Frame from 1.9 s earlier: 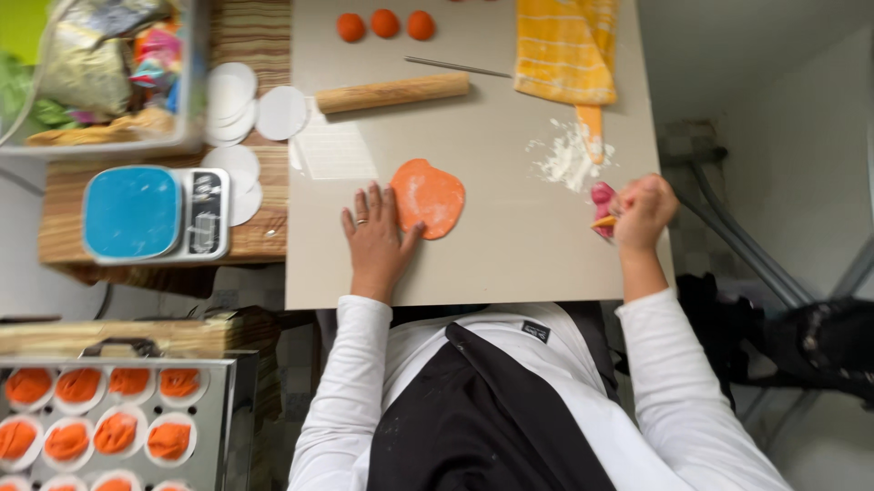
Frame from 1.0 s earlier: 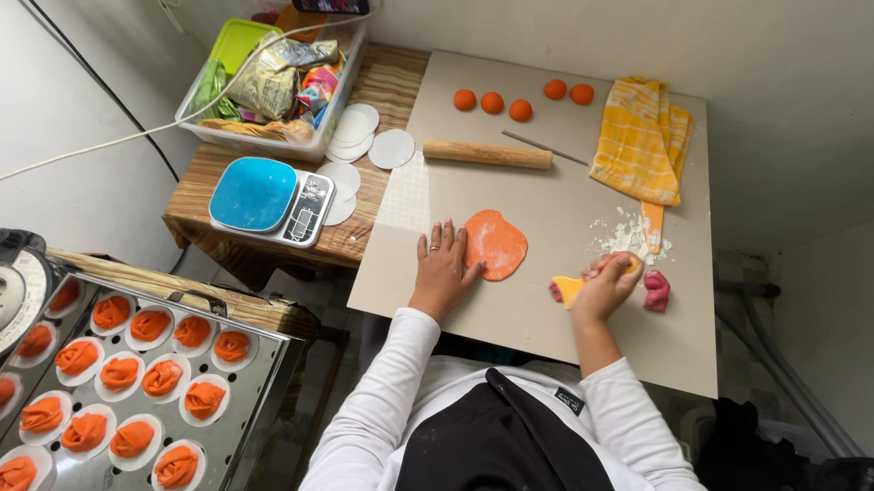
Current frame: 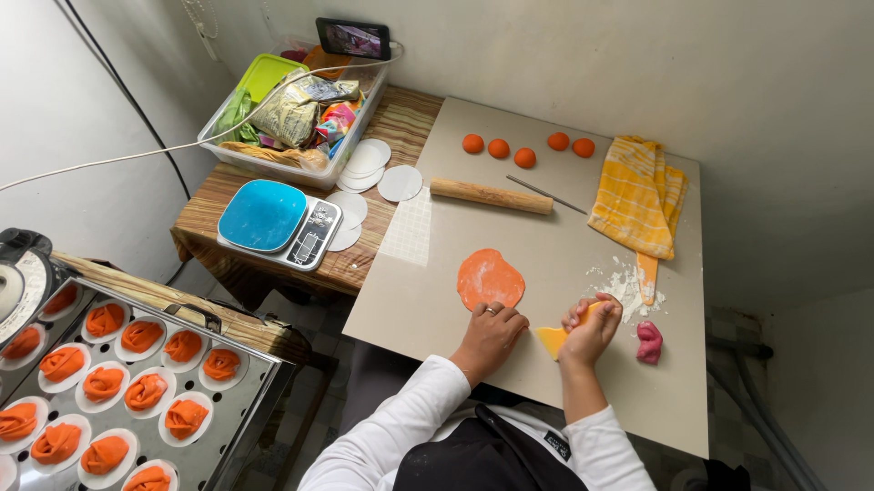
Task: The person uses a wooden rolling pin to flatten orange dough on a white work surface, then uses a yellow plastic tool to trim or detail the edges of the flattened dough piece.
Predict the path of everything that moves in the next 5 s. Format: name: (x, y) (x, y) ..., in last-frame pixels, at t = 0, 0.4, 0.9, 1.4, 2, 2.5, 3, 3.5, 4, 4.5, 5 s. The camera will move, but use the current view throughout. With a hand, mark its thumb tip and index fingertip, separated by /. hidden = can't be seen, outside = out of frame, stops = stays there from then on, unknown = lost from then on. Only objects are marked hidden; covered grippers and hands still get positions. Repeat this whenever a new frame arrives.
yellow plastic scraper: (557, 336) (589, 335) stops
left hand: (524, 325)/(520, 326) (517, 312)/(518, 309) (512, 309)/(510, 299) (516, 316)/(516, 297) (516, 318)/(514, 313) (517, 318)/(517, 316) (516, 318)/(516, 312) (517, 320)/(515, 306) (517, 322)/(519, 309) (519, 319)/(525, 310) (516, 319)/(517, 316)
right hand: (614, 302)/(602, 296) (531, 310)/(531, 300) (509, 324)/(515, 315) (517, 321)/(520, 314) (516, 322)/(520, 312) (526, 315)/(528, 310) (525, 317)/(525, 310) (523, 316)/(523, 313) (525, 316)/(521, 318) (522, 318)/(524, 317) (519, 321)/(519, 309)

